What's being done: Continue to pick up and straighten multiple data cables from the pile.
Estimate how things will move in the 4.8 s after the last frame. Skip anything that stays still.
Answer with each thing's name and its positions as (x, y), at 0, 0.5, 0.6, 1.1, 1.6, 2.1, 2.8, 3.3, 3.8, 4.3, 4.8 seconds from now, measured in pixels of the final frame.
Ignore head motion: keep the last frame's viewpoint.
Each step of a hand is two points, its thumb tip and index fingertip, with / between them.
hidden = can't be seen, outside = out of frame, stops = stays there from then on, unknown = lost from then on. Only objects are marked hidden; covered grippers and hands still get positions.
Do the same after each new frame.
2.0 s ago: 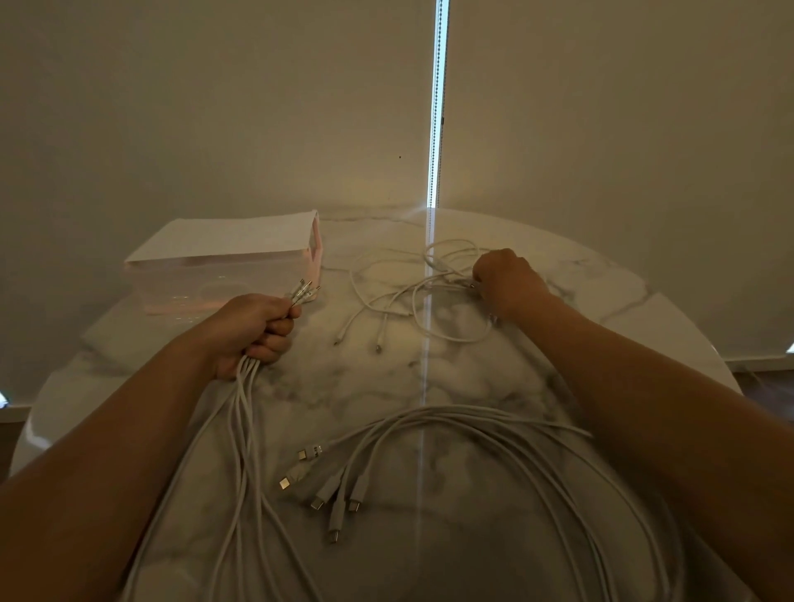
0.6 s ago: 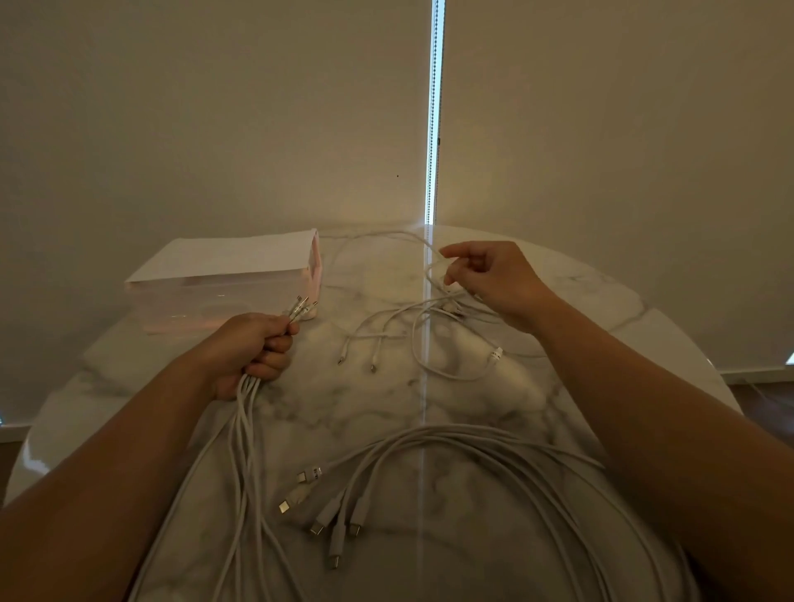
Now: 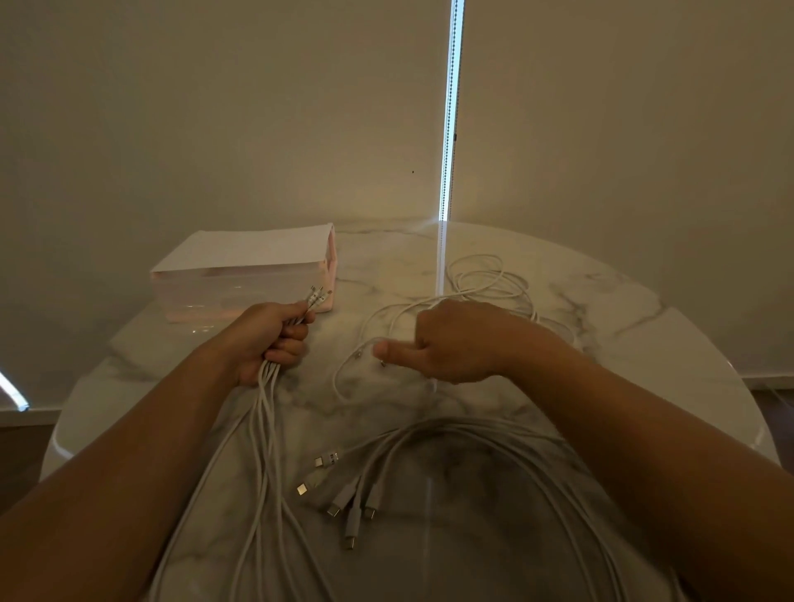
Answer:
bundle of white data cables: (267, 420) (267, 420) (267, 421) (272, 415) (275, 416) (282, 415) (284, 417) (270, 424) (263, 419) stops
white data cable: (478, 298) (485, 314) (484, 317) (496, 337) (499, 342) (499, 345) (496, 346) (464, 323) (513, 280) (502, 341) (507, 353)
left hand: (305, 304)/(309, 320) (309, 302)/(318, 320) (306, 302)/(313, 318) (318, 309)/(331, 315) (323, 305)/(334, 307) (322, 306)/(337, 297) (312, 300)/(315, 302) (291, 306)/(292, 311) stops
right hand: (371, 346)/(443, 372) (354, 380)/(345, 382) (354, 352)/(350, 361) (334, 344)/(325, 369) (338, 385)/(358, 404) (332, 387)/(347, 403) (321, 397)/(354, 410) (472, 318)/(486, 333) (569, 281)/(576, 274) (567, 260)/(557, 261) (520, 267)/(509, 277)

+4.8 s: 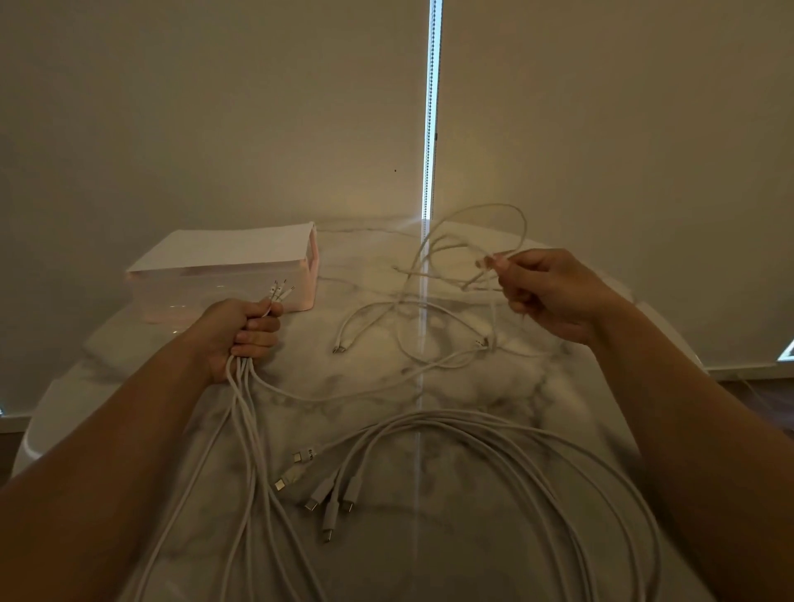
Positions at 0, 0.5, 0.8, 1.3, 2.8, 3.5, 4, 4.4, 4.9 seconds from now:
white data cable: (484, 348) (496, 355) (523, 361) (531, 355) (566, 403) (570, 410) (568, 410) (555, 396) (533, 389)
white data cable: (447, 271) (447, 295) (441, 302) (441, 302) (441, 302) (441, 302) (441, 302) (441, 302) (433, 303)
right hand: (495, 263)/(485, 274) (542, 266)/(520, 261) (548, 291)/(550, 304) (586, 300)/(572, 299) (561, 291)/(567, 312) (581, 302)/(578, 296) (545, 310)/(556, 307) (535, 275)/(531, 285) (432, 357)/(449, 344)

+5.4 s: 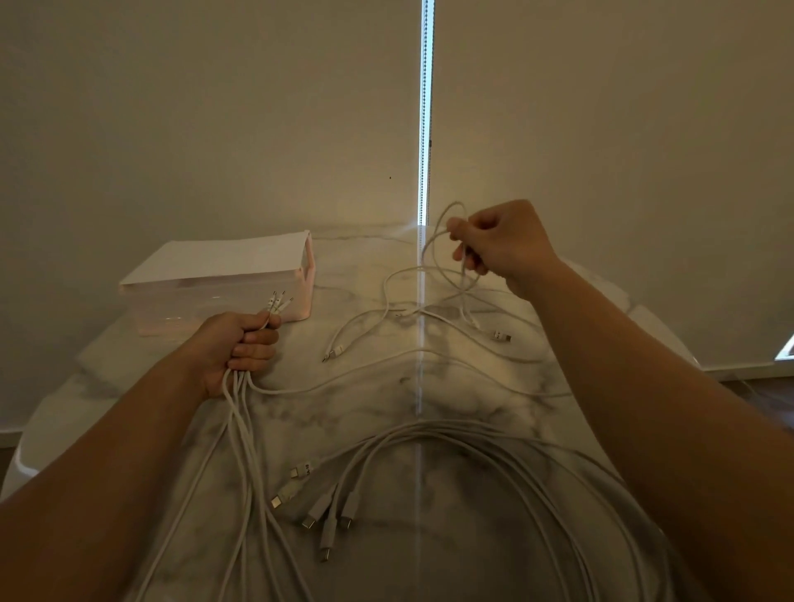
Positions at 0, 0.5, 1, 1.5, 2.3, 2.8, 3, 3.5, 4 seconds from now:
white data cable: (521, 392) (527, 393) (537, 395) (556, 410) (595, 442) (600, 457) (600, 440) (601, 453) (618, 472)
white data cable: (447, 273) (435, 303) (441, 305) stops
left hand: (272, 318)/(274, 323) (272, 317)/(274, 323) (274, 317)/(275, 324) (272, 318)/(275, 324) (273, 318)/(276, 324) (277, 319)/(276, 325) (291, 316)/(280, 325) (276, 317)/(277, 325) (276, 317)/(279, 324)
right hand: (449, 225)/(453, 245) (493, 257)/(470, 231) (505, 294)/(522, 289) (503, 292)/(506, 296) (575, 286)/(588, 310) (557, 339)/(578, 331) (535, 332)/(535, 321) (537, 315)/(541, 324) (573, 322)/(582, 324)

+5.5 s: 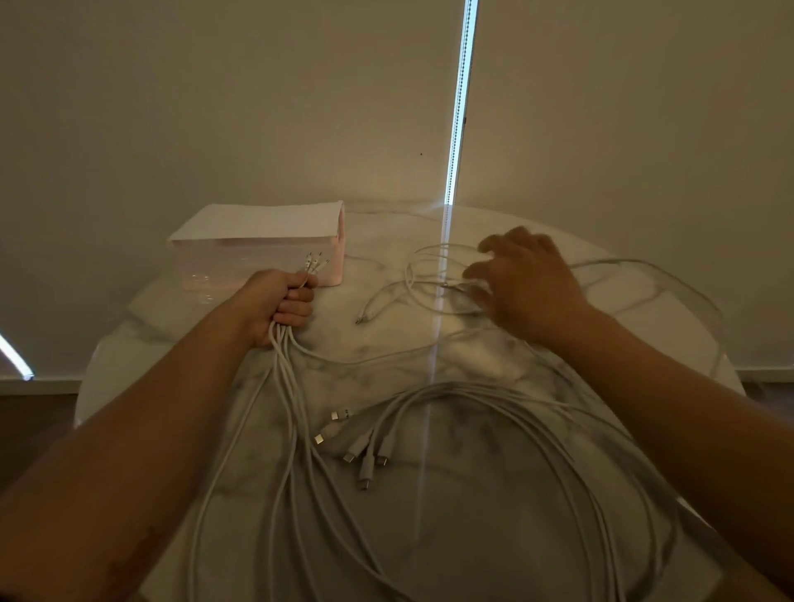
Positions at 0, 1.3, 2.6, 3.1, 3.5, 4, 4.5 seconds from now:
bundle of white data cables: (288, 385) (287, 385) (284, 379) (300, 347) (323, 325) (345, 305) (363, 339)
white data cable: (546, 362) (458, 365) (380, 389) (557, 380) (478, 350) hidden hidden
left hand: (307, 277)/(311, 283) (293, 276)/(296, 281) (296, 274)/(304, 282) (306, 222)/(313, 226) (331, 163)/(337, 164) (308, 86)/(314, 72) (340, 162)/(347, 157)
right hand: (469, 289)/(473, 282) (450, 369)/(447, 379) (402, 399)/(392, 425) (413, 319)/(401, 349) (328, 261)/(346, 282) (296, 226)/(314, 242) (336, 265)/(331, 288)

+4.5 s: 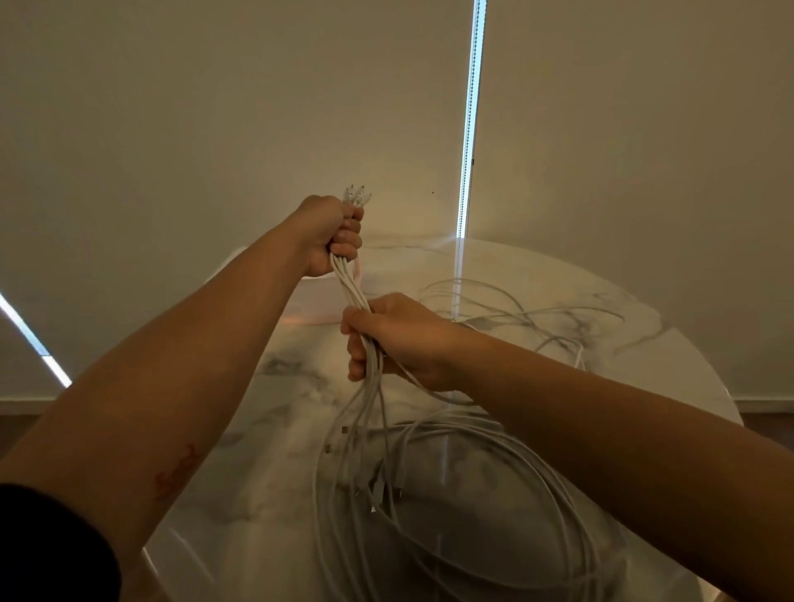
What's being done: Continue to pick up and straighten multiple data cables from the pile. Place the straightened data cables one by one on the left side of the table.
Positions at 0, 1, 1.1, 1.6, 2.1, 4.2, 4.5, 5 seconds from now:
bundle of white data cables: (371, 379) (496, 317) (493, 324) (496, 302) (446, 91) hidden hidden (334, 74)
left hand: (352, 218)/(357, 216) (297, 294)/(307, 319) (290, 307)/(267, 344) (382, 186)/(374, 220) (255, 99)/(260, 134) unknown
right hand: (346, 316)/(341, 336) (425, 225)/(424, 263) (418, 241)/(418, 276) (430, 238)/(442, 263) (547, 111)/(538, 140) unknown

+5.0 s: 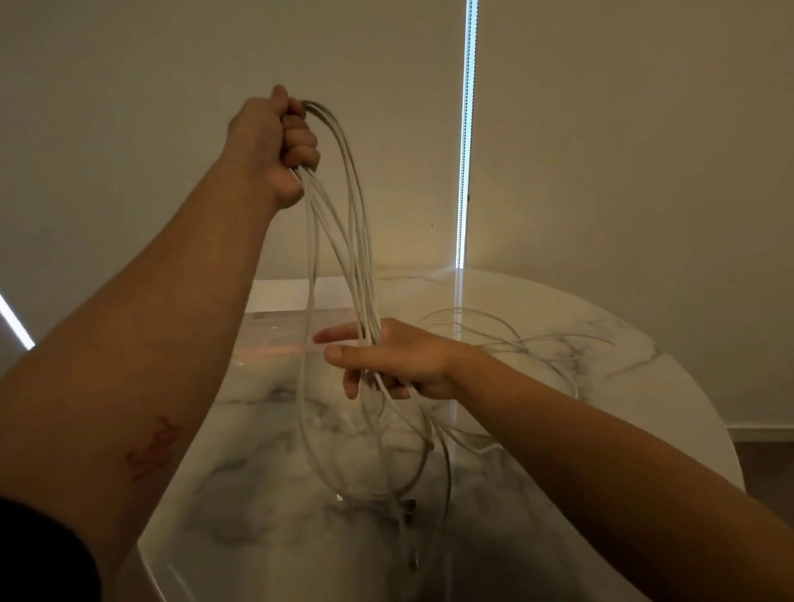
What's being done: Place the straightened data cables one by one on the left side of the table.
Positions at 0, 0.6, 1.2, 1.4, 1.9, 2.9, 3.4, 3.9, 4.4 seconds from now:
bundle of white data cables: (335, 137) (287, 120) (366, 136) (374, 187) (394, 242) (341, 293) (348, 260) (306, 412) (275, 556)
left hand: (282, 94)/(293, 110) (234, 91)/(241, 107) (323, 117)/(316, 154) (339, 202)/(332, 222) (348, 252)/(333, 279) (300, 220)/(305, 228) (274, 178)/(255, 166) (274, 278)/(283, 286) (255, 418)/(236, 440)
right hand: (324, 355)/(318, 343) (352, 333)/(350, 345) (418, 176)/(405, 208) (431, 199)/(430, 232) (436, 275)/(435, 237) (356, 330)/(365, 325) (458, 267)/(471, 291) (403, 427)/(429, 434) (412, 574)/(409, 551)

